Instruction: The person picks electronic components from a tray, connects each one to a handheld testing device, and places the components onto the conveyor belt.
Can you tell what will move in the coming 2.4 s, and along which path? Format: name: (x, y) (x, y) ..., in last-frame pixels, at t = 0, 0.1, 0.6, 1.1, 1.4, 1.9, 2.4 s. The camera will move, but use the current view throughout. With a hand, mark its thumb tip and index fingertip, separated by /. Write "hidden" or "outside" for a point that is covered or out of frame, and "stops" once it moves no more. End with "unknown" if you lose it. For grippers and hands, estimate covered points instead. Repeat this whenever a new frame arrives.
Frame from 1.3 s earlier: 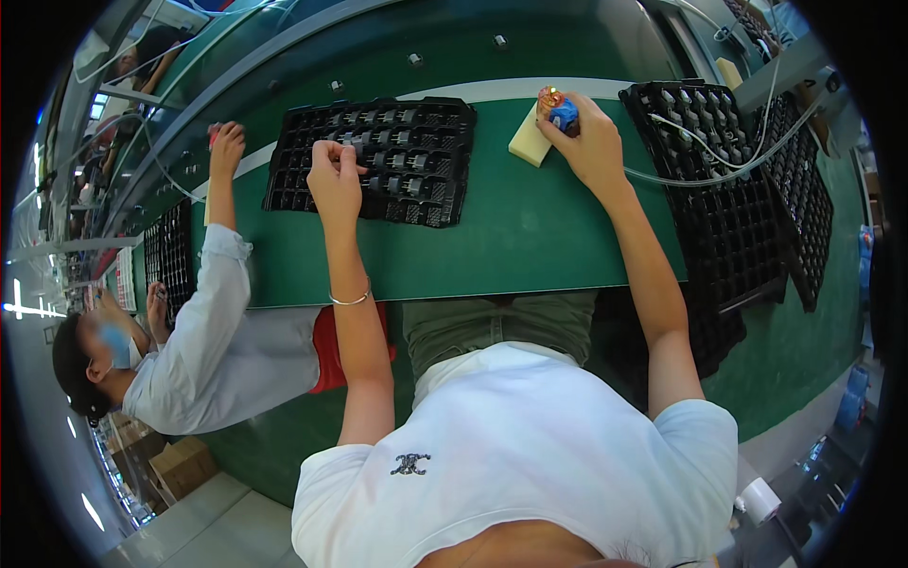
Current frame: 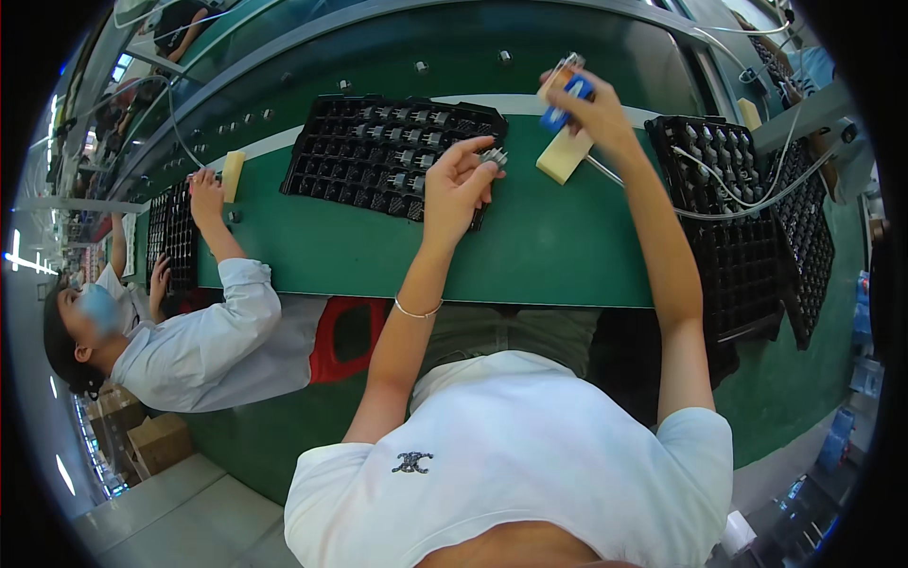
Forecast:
blue and orange handheld tester: (563, 97) (554, 121) (545, 157) (589, 132) (589, 131) (591, 125) (596, 48)
small gray pinned component: (494, 158) (502, 159) (516, 170) hidden hidden hidden hidden
small gray pinned component: (402, 180) (402, 180) (402, 180) (392, 180) (424, 164) (463, 163) (461, 162)
left hand: (491, 161)/(496, 147) (499, 163)/(497, 149) (499, 177)/(483, 166) (403, 174)/(382, 181) (432, 168)/(418, 163) (471, 168)/(465, 158) (467, 164)/(468, 149)
right hand: (555, 84)/(556, 79) (541, 123)/(538, 107) (543, 153)/(534, 143) (573, 140)/(593, 119) (572, 139)/(592, 121) (573, 127)/(588, 111) (581, 53)/(598, 51)

